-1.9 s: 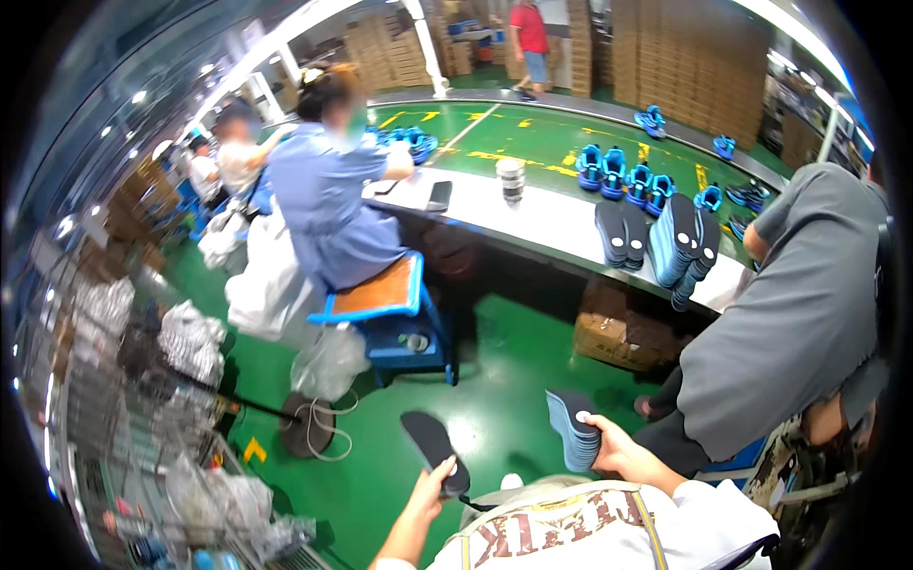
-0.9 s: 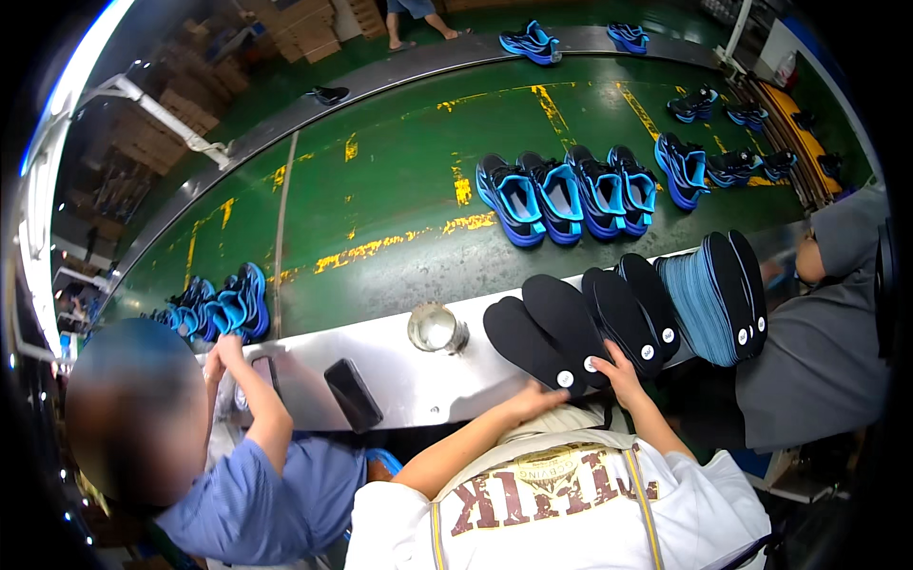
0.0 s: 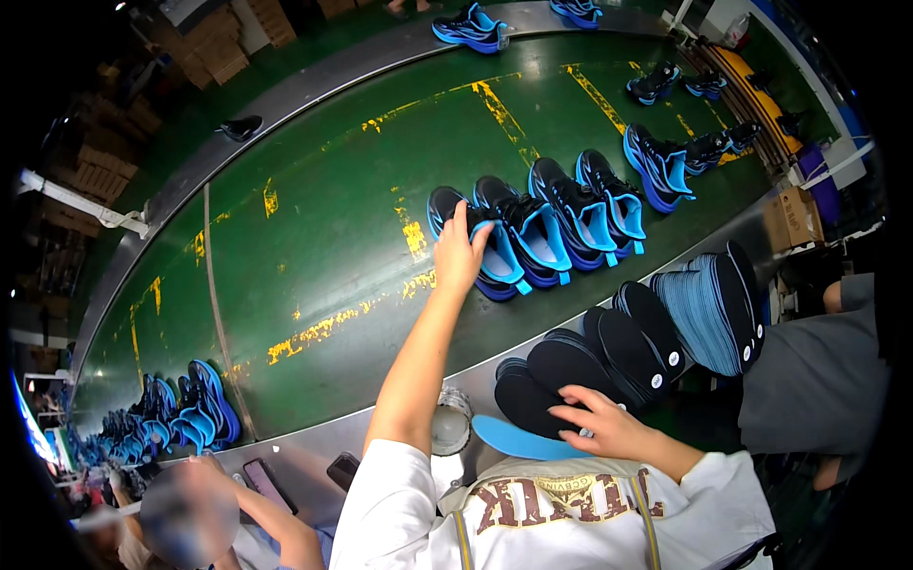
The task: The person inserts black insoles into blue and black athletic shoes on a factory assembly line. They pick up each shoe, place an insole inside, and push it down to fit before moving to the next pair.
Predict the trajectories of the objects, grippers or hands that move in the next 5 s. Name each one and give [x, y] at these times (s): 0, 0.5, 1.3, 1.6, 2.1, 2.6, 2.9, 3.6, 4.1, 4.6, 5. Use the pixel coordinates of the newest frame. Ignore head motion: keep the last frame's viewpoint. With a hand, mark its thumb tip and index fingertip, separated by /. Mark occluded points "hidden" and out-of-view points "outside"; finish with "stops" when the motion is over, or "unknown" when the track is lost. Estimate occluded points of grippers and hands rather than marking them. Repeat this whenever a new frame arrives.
stack of black insoles: [576, 370] [576, 370] [597, 386] [608, 384] [621, 353] stops
blue and black athletic shoe: [478, 245] [474, 263] [475, 268] [475, 268] [475, 268] [481, 264] [482, 266] [478, 269] [481, 268] [480, 265] [477, 276]
black insole with blue underside: [528, 440] [521, 424] [608, 433] [610, 417] [601, 403] [506, 267] [497, 264] [483, 265] [488, 266] stops
left hand: [488, 228]/[460, 202] [453, 225]/[446, 223] [616, 356]/[595, 339] [617, 344]/[597, 336] [461, 270]/[427, 234] [473, 235]/[462, 235] [479, 238]/[465, 240] [472, 239]/[471, 244] [471, 235]/[467, 242] [483, 259]/[470, 238] [467, 284]/[463, 271]
right hand: [567, 435]/[557, 413] [548, 455]/[540, 437] [589, 452]/[581, 427] [577, 460]/[578, 415] [605, 443]/[600, 410] [536, 289]/[537, 287] [523, 287]/[521, 284] [511, 291]/[510, 289] [507, 289]/[507, 284] [513, 312]/[518, 300] [542, 336]/[539, 328]

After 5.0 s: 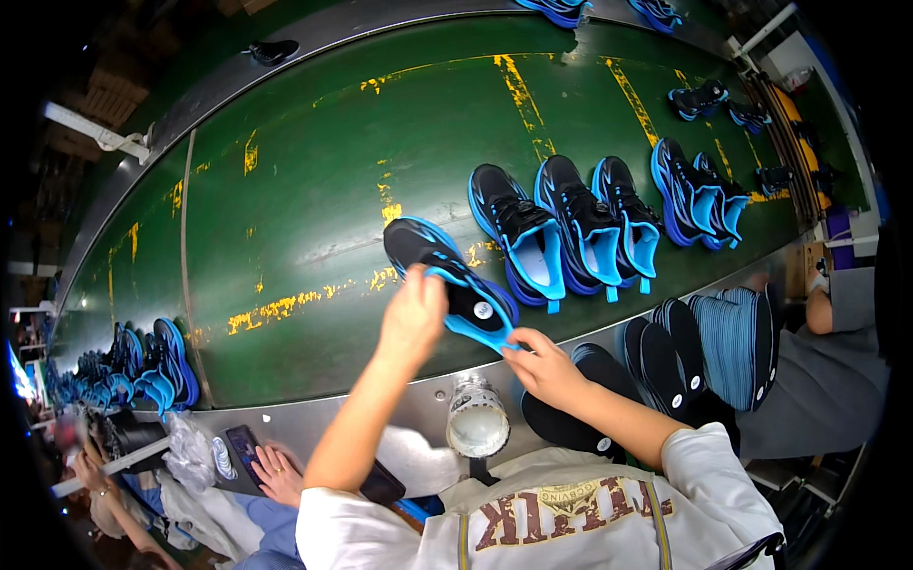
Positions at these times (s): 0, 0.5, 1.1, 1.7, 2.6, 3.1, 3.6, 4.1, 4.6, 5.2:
blue and black athletic shoe: [451, 284] [427, 281] [422, 274] stops
blue and black athletic shoe: [516, 235] [516, 235] [512, 238] [513, 246] [507, 248] [516, 248] [513, 254] [514, 250] [516, 262] [511, 249]
black insole with blue underside: hidden [622, 395] [655, 286] [541, 266] [529, 261] [534, 260] [539, 259] [544, 258] [564, 263] [564, 263]
left hand: [437, 295]/[434, 280] [400, 261]/[396, 248] [529, 226]/[506, 191] [517, 218]/[498, 238] [513, 222]/[500, 240] [525, 231]/[505, 222] [538, 243]/[520, 226] [516, 235]/[510, 211] [517, 284]/[514, 274] [577, 269]/[576, 246]
right hand: [511, 364]/[510, 355] [597, 380]/[603, 351] [664, 344]/[665, 331] [545, 298]/[554, 280] [530, 279]/[530, 274] [526, 282]/[515, 274] [496, 264]/[486, 252] [544, 320]/[542, 290] [570, 358]/[568, 346] [628, 431]/[636, 400]

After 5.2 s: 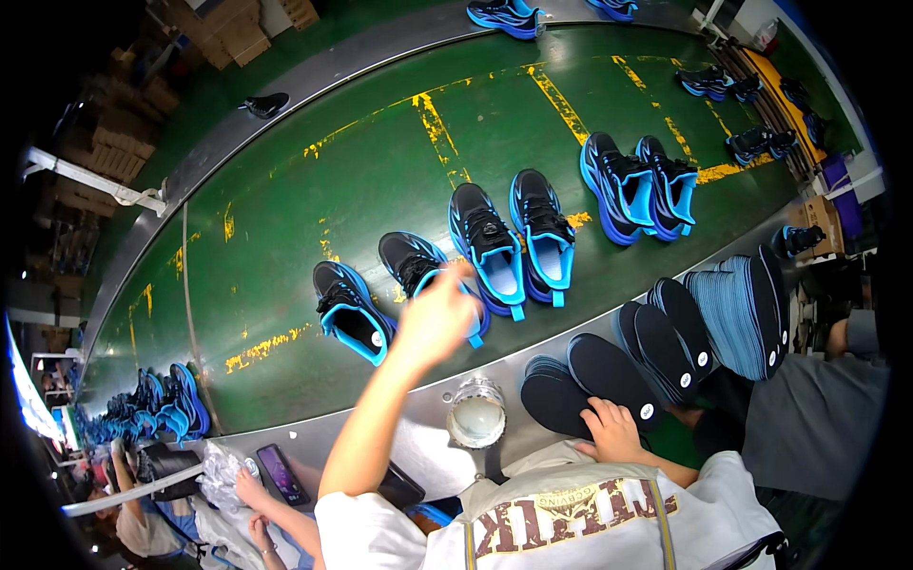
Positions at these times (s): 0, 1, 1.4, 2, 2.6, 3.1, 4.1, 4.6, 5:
blue and black athletic shoe: [486, 248] [509, 254] [503, 250] [510, 253] [518, 256] [506, 259] [494, 259] [485, 259] [485, 259]
blue and black athletic shoe: [542, 235] [542, 235] [542, 235] [542, 235] [542, 235] [542, 235] [542, 235] [557, 235] [559, 242]
black insole with blue underside: [559, 403] [552, 264] [521, 254] [525, 254] [527, 256] [514, 269] stops
black insole with blue underside: hidden hidden hidden hidden hidden hidden [665, 347] [691, 263] [592, 238]
left hand: [465, 296]/[466, 273] [495, 217]/[500, 242] [498, 222]/[494, 235] [509, 226]/[507, 237] [505, 228]/[487, 214] [515, 256]/[506, 247] [519, 241]/[503, 255] [560, 205]/[546, 207] [554, 204]/[550, 227]
right hand: [581, 447]/[584, 415] [576, 290]/[579, 289] [524, 282]/[530, 265] [532, 276]/[532, 273] [547, 289]/[548, 281] [563, 315]/[561, 298] [667, 392]/[674, 359] [673, 278]/[670, 277] [596, 268]/[594, 262]

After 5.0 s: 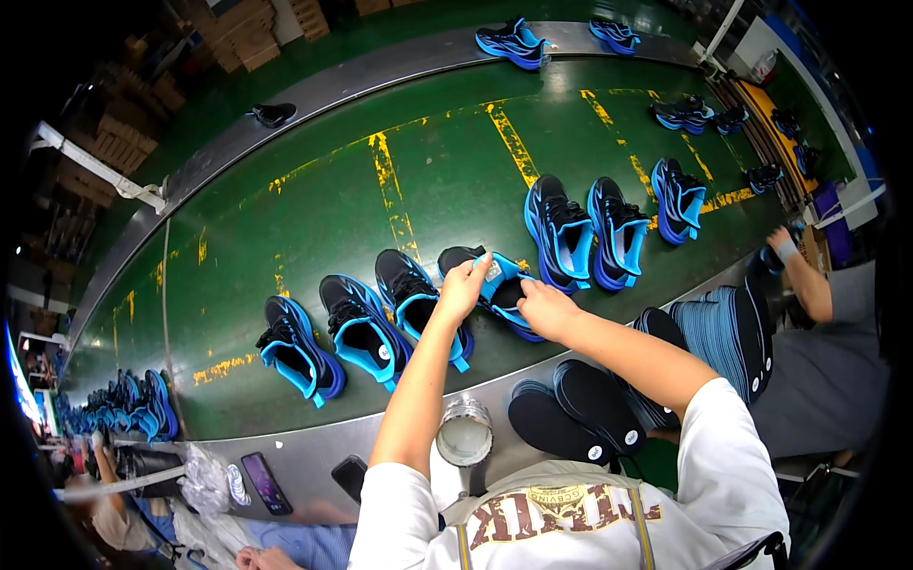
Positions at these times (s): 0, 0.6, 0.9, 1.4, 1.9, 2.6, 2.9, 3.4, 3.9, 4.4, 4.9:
blue and black athletic shoe: [559, 234] [559, 234] [559, 234] [559, 234] [559, 234] [559, 234] [559, 234] [559, 234] [557, 235] [563, 263] [563, 263]
black insole with blue underside: hidden hidden hidden hidden hidden hidden [578, 407] [585, 409] [656, 294] [582, 268] [578, 270]
left hand: [486, 255]/[486, 276] [506, 257]/[500, 267] [497, 259]/[494, 269] [497, 265]/[483, 254] [498, 296]/[494, 287] [458, 288]/[458, 283] [460, 282]/[452, 278] [427, 235]/[434, 249] [570, 231]/[560, 204] [562, 229]/[546, 250] [570, 235]/[549, 236]
right hand: [529, 319]/[529, 312] [523, 315]/[523, 310] [515, 317]/[518, 314] [525, 323]/[523, 318] [545, 347]/[548, 336] [540, 377]/[537, 351] [597, 441]/[595, 416] [604, 447]/[613, 419] [670, 336]/[669, 322] [600, 293]/[600, 292] [593, 303]/[596, 288]

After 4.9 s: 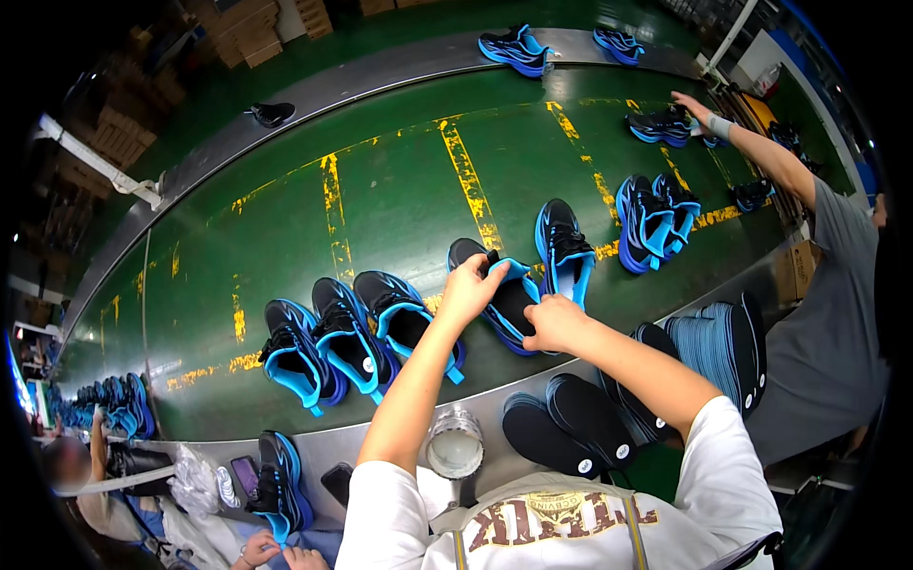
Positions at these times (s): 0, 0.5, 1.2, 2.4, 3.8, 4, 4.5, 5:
blue and black athletic shoe: [565, 254] [565, 254] [565, 254] [565, 254] [570, 271] [576, 279] stops
black insole with blue underside: hidden hidden hidden hidden [663, 314] [635, 318] [590, 287] [581, 283]
left hand: [504, 266]/[487, 265] [497, 263]/[492, 266] [492, 260]/[475, 265] [472, 291]/[467, 284] [582, 251]/[562, 241] [583, 248]/[556, 259] [577, 252]/[558, 268] [579, 254]/[564, 269]
right hand: [530, 339]/[536, 322] [510, 316]/[509, 313] [508, 322]/[511, 318] [522, 359]/[523, 348] [680, 328]/[678, 332] [643, 318]/[646, 322] [606, 317]/[609, 298] [588, 300]/[587, 296]

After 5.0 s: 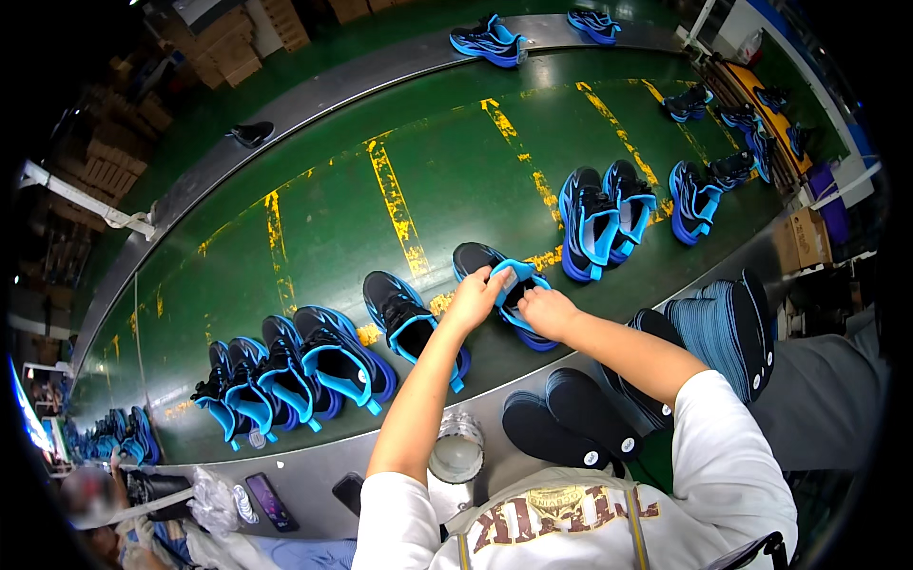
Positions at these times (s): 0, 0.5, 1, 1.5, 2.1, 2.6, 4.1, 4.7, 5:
blue and black athletic shoe: [586, 224] [586, 224] [586, 224] [586, 224] [586, 224] [586, 224] [586, 224] [577, 262] [573, 265]
black insole with blue underside: [519, 298] [513, 299] [512, 301] [515, 307] [522, 303] [529, 300] [511, 317] stops
black insole with blue underside: hidden hidden hidden hidden hidden hidden [580, 411] [658, 296] [620, 270]
left hand: [505, 272]/[495, 287] [501, 276]/[488, 289] [504, 272]/[489, 287] [512, 280]/[493, 254] [523, 302]/[527, 277] [504, 268]/[488, 255] [567, 209]/[545, 205] [567, 236]/[547, 238] [559, 237]/[540, 253]
right hand: [528, 315]/[527, 310] [525, 317]/[525, 311] [528, 320]/[527, 315] [526, 318]/[511, 306] [491, 305]/[481, 294] [540, 339]/[554, 325] [600, 448]/[607, 416] [679, 352]/[678, 328] [651, 296]/[650, 295]

